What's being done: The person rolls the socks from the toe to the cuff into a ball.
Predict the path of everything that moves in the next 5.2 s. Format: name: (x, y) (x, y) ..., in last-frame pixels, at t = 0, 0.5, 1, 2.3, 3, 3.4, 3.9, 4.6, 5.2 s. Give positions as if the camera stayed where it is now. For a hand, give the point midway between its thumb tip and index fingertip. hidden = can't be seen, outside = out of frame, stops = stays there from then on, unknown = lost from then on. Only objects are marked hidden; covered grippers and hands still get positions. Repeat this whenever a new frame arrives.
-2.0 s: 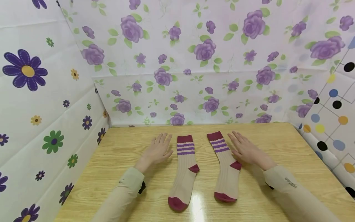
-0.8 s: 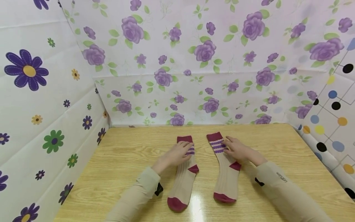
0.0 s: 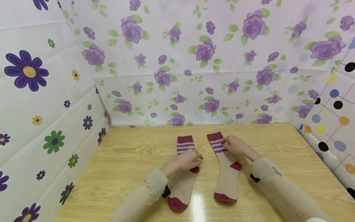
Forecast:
beige sock with purple stripes and maroon toe: (228, 168) (228, 168) (228, 168) (228, 167) (227, 167) (225, 167) (223, 168) (218, 166) (215, 165)
left hand: (200, 159) (204, 162) (207, 164) (217, 163) (218, 159) (217, 160) (217, 171) (213, 174) (209, 177)
right hand: (218, 143) (218, 142) (220, 145) (222, 145) (217, 142) (218, 139) (215, 139) (215, 134) (212, 135)

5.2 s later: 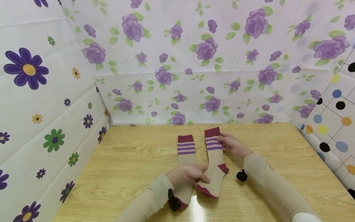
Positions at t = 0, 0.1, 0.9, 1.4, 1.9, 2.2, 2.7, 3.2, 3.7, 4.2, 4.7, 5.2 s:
beige sock with purple stripes and maroon toe: (216, 165) (215, 165) (210, 166) (208, 166) (205, 167) (203, 167) (201, 168) (197, 169) (196, 169) (195, 169) stops
left hand: (209, 176) (209, 176) (204, 178) (201, 181) (198, 183) (196, 183) (193, 183) (189, 184) (187, 186) (186, 187) stops
right hand: (213, 135) (212, 135) (208, 136) (205, 135) (202, 136) (201, 136) (198, 137) (194, 136) (193, 137) (192, 137) stops

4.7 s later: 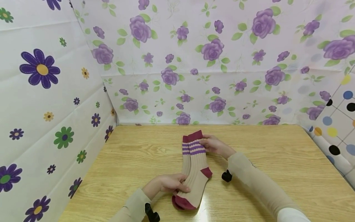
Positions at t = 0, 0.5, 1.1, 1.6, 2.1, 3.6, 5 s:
beige sock with purple stripes and maroon toe: (199, 170) (197, 169) (194, 169) stops
left hand: (190, 186) (188, 186) (185, 187) (183, 185) (183, 185) (175, 183) (179, 181)
right hand: (196, 138) (195, 138) (192, 138) (189, 137) (190, 138) (194, 137) (195, 142)

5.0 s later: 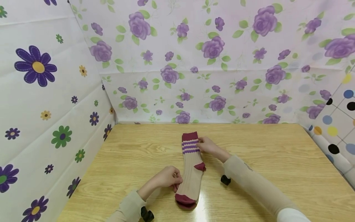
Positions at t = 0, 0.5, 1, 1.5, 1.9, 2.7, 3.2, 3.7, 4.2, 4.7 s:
left hand: (179, 180) (179, 179) (182, 173) (183, 175) (183, 178) (184, 183) (185, 187) (186, 197) (184, 203) (188, 200)
right hand: (194, 141) (194, 146) (195, 151) (194, 154) (193, 160) (191, 171) (191, 175) (189, 185) (189, 193) (191, 200)

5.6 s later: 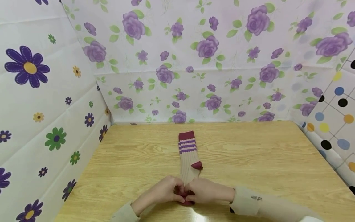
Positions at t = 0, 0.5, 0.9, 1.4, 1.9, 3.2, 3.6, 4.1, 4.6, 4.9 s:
left hand: (181, 196) (183, 198) (183, 196) (182, 194) (181, 190) (179, 187) (180, 191) (182, 189) (181, 187) (181, 186)
right hand: (185, 197) (186, 194) (187, 193) (185, 191) (184, 193) (185, 192) (187, 192) (188, 192) (186, 188) (185, 185)

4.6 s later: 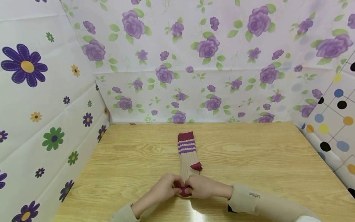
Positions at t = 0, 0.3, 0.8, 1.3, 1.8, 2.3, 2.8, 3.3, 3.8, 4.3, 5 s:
left hand: (180, 188) (180, 187) (178, 185) (179, 186) (182, 190) (183, 184) (182, 182) (182, 180) (183, 178) (183, 178) (181, 181)
right hand: (186, 189) (184, 187) (183, 191) (184, 189) (185, 187) (185, 184) (185, 182) (186, 182) (189, 181) (190, 180) (187, 179)

